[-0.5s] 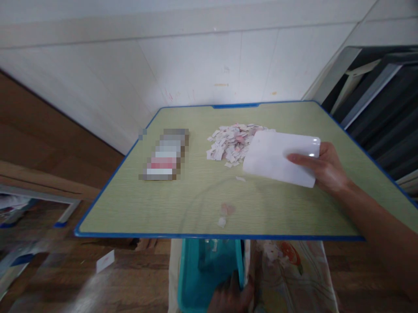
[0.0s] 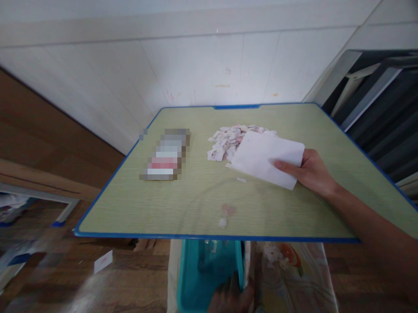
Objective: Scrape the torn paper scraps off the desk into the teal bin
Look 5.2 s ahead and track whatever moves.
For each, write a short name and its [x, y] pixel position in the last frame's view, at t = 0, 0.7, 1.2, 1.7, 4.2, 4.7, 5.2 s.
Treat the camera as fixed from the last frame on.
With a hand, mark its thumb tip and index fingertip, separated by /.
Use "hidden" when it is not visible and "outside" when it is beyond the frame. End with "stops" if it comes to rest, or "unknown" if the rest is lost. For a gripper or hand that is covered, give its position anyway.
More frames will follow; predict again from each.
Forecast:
white plastic scraper card: [268, 159] [274, 161] [255, 186] [246, 202] [274, 150] [272, 152] [273, 161]
few pink and white paper scraps: [227, 214] [227, 214] [227, 214] [219, 225] hidden hidden hidden
right hand: [278, 166]/[275, 161] [284, 169]/[282, 165] [269, 192]/[269, 196] [258, 207]/[255, 210] [284, 152]/[280, 148] [282, 154]/[279, 147] [281, 161]/[281, 160]

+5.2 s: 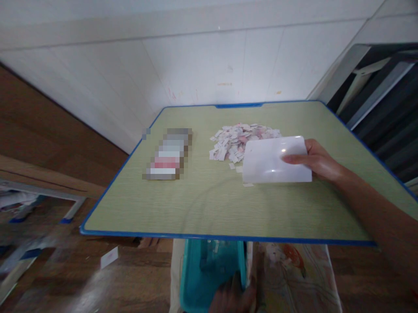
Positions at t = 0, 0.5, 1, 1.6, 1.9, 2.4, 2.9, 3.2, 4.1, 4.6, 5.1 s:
white plastic scraper card: [276, 161] [277, 152] [277, 152] [275, 154] [278, 154] [276, 156] [280, 159] [284, 157] [278, 152] [268, 167] [265, 166]
small bunch of white paper scraps: [248, 184] [248, 184] [248, 184] [248, 184] [248, 184] [248, 184] [245, 183] [246, 182] [267, 190] stops
right hand: [284, 160]/[284, 159] [287, 153]/[284, 146] [286, 153]/[281, 146] [283, 159]/[283, 155] [286, 157]/[285, 154] [285, 159]/[286, 158] [288, 160]/[291, 159] [292, 158]/[296, 158] [289, 156]/[286, 152] [279, 169]/[276, 166] [278, 170]/[273, 165]

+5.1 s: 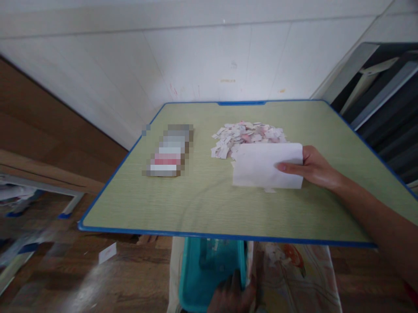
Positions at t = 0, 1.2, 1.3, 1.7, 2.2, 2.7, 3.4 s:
white plastic scraper card: [268, 165] [303, 162] [300, 151] [296, 146] [296, 149] [298, 150] [304, 154]
right hand: [281, 170]/[275, 165] [312, 161]/[308, 156] [310, 154]/[309, 150] [306, 149]/[305, 146] [305, 152]/[306, 150] [307, 153]/[306, 150] [312, 155]/[310, 153]

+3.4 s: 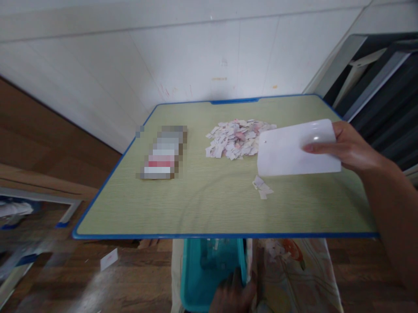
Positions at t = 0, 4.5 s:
white plastic scraper card: [298, 150] [302, 134]
right hand: [306, 150]/[304, 147] [311, 139]/[308, 137]

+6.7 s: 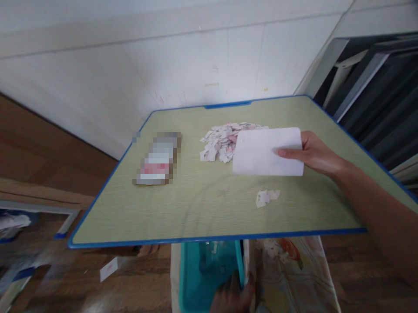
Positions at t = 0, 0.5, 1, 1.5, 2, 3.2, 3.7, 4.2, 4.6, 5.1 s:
white plastic scraper card: [268, 152] [288, 140] [290, 137] [282, 145] [287, 141] [272, 152] [280, 142] [279, 145] [273, 151] [265, 159]
right hand: [281, 154]/[275, 151] [296, 143]/[292, 140] [298, 140]/[296, 135] [293, 146]/[289, 145] [298, 143]/[293, 141] [283, 154]/[280, 150] [289, 145]/[288, 143] [288, 147]/[286, 145] [283, 153]/[280, 152] [277, 159]/[269, 156]

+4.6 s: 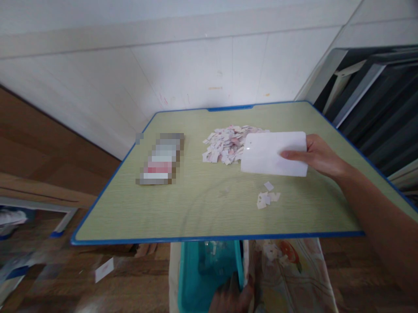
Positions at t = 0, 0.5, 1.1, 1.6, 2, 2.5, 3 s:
white plastic scraper card: [274, 154] [266, 162] [280, 172] [278, 175] [283, 186] [302, 206] [305, 210]
small bunch of white paper scraps: [268, 197] [268, 197] [272, 206] [283, 220] [283, 221] [291, 237] [291, 239]
right hand: [284, 156]/[281, 156] [278, 162]/[270, 159] [294, 171]/[287, 171] [295, 174]/[287, 173] [301, 186]/[296, 188] [320, 214]/[316, 211] [323, 216]/[312, 209]

